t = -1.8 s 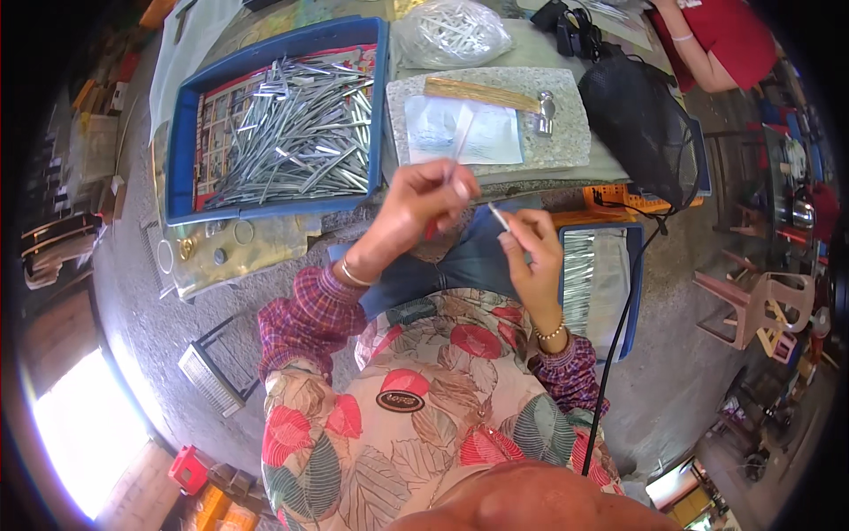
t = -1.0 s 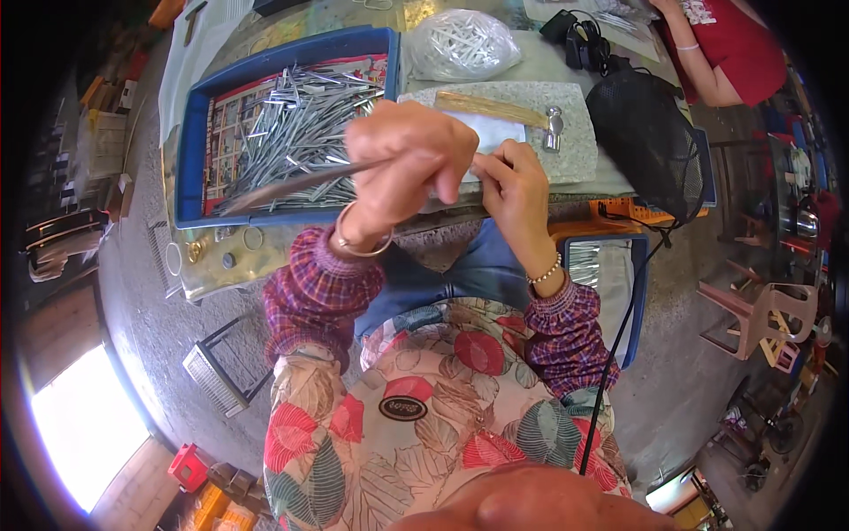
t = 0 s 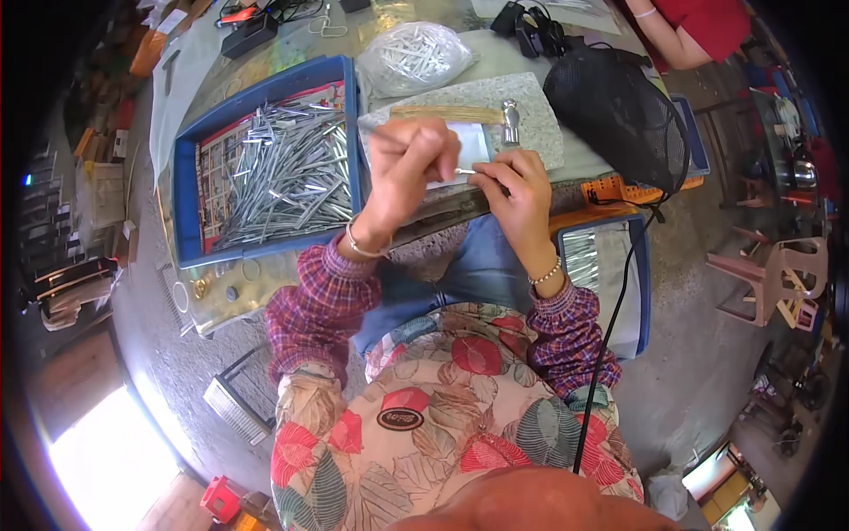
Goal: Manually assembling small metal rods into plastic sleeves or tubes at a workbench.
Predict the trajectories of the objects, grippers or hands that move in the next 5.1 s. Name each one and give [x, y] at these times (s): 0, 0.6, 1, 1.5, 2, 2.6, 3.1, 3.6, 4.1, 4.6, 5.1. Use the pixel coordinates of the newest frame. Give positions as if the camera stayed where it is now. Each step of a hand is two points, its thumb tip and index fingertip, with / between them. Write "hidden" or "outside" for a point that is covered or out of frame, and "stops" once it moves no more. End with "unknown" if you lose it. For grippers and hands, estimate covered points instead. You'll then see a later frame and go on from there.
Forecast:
red-handled metal tool: [393, 139] [410, 168] [418, 182] [413, 193] [399, 192] [412, 211] [420, 231] [424, 238] [424, 237] [304, 162] [330, 174]
metal rod with white sleeve: [472, 173] [478, 170] [516, 268] [591, 311] [583, 300] hidden hidden hidden hidden hidden hidden
wooden-handled hammer: [467, 114] [467, 114] [467, 114] [467, 114] [467, 114] [467, 114] [467, 114] [446, 110] [454, 124] [469, 125] [469, 125]
pale blue paper sheet: [462, 146] [462, 146] [462, 146] [462, 146] [462, 146] [462, 146] [432, 155] stops
left hand: [438, 129]/[436, 174] [433, 141]/[427, 176] [413, 187]/[432, 169] [399, 187]/[422, 164] [393, 180]/[408, 160] [402, 196]/[417, 185] [410, 210]/[430, 179] [417, 218]/[432, 184] [412, 216]/[434, 182] [332, 173]/[349, 146] [325, 185]/[328, 170]
right hand: [477, 179]/[484, 170] [487, 173]/[498, 171] [552, 264]/[547, 256] [606, 310]/[602, 309] [597, 296]/[594, 293] [556, 273]/[551, 266] [500, 166]/[492, 142] [475, 119]/[464, 99] [487, 133]/[468, 113] [473, 245]/[460, 237] [446, 285]/[436, 279]

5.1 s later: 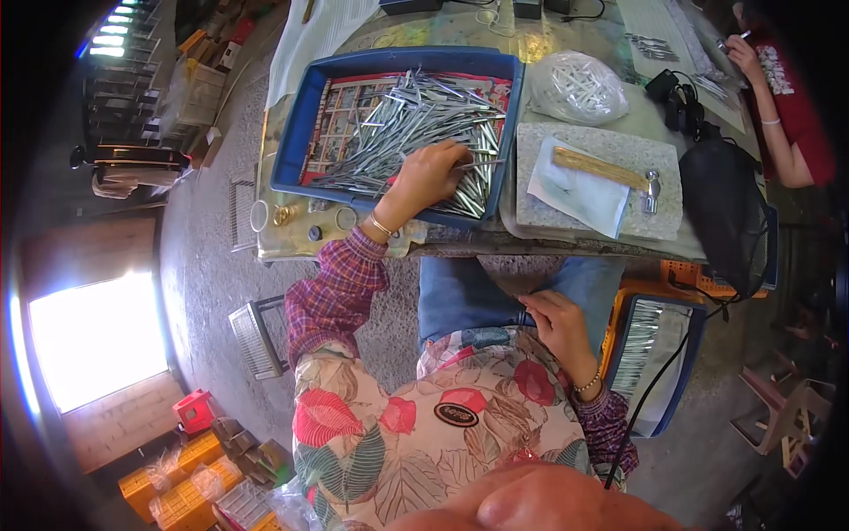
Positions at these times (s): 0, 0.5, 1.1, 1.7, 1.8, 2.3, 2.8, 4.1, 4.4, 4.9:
red-handled metal tool: [467, 163] [456, 145] [579, 110] [562, 85] [552, 83] [573, 88] [527, 70] [537, 190] [503, 181] [521, 217]
wooden-handled hammer: [613, 173] [613, 173] [613, 173] [613, 173] [613, 173] [613, 173] [613, 173] [620, 169] [597, 162] [617, 167]
thin metal rod: hidden [527, 284] [547, 265] [531, 284] [532, 283] [533, 284] [554, 260] [643, 176] [624, 170] [599, 231]
white plastic sleeve: hidden hidden hidden hidden hidden hidden [545, 100] [561, 242] [536, 236] [551, 231]
left hand: [458, 171]/[466, 159] [440, 149]/[447, 141] [589, 144]/[593, 139] [549, 106]/[552, 83] [552, 99]/[550, 83] [564, 100]/[553, 93] [565, 110]/[561, 107] [538, 228]/[554, 198] [517, 227]/[532, 194] [528, 220]/[537, 199]
right hand: [535, 308]/[528, 299] [538, 302]/[535, 289] [558, 287]/[549, 271] [533, 297]/[525, 284] [534, 296]/[527, 284] [534, 297]/[525, 285] [562, 286]/[551, 273] [640, 192]/[647, 183] [625, 188]/[632, 180] [619, 242]/[610, 227]

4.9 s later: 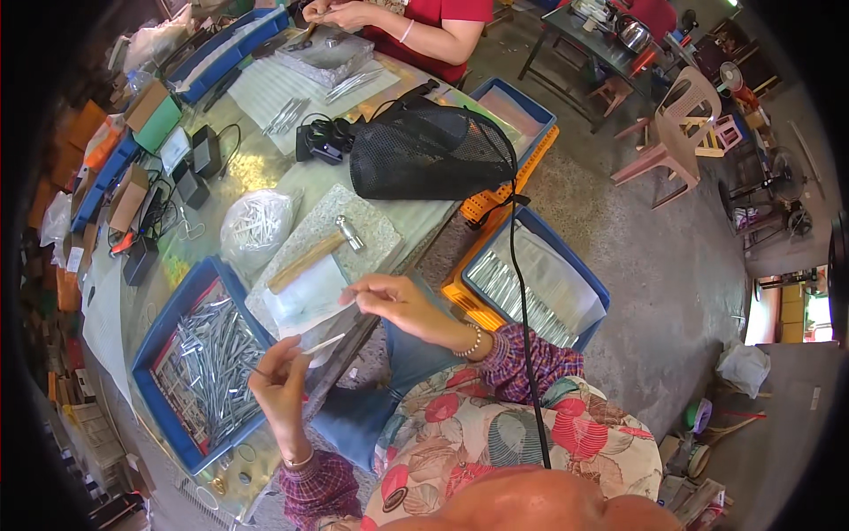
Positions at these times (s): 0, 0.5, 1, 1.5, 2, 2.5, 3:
red-handled metal tool: [302, 356] [335, 369] [347, 376] [364, 372] [369, 364] [321, 348] [236, 330]
thin metal rod: [340, 311] [387, 321] [374, 341] [371, 339] [387, 338] [386, 361] [342, 296]
white plastic sleeve: [324, 344] [362, 327] [368, 322] [381, 317] [386, 313] [368, 348] [322, 304]
left hand: [304, 355]/[294, 338] [344, 351]/[342, 338] [353, 349]/[351, 337] [360, 354]/[360, 337] [376, 352]/[372, 339] [349, 340]/[351, 337] [250, 299]/[277, 300]
right hand: [357, 300]/[345, 298] [386, 313]/[374, 304] [382, 323]/[370, 312] [384, 322]/[373, 311] [388, 316]/[376, 310] [373, 353]/[363, 349] [346, 300]/[331, 294]

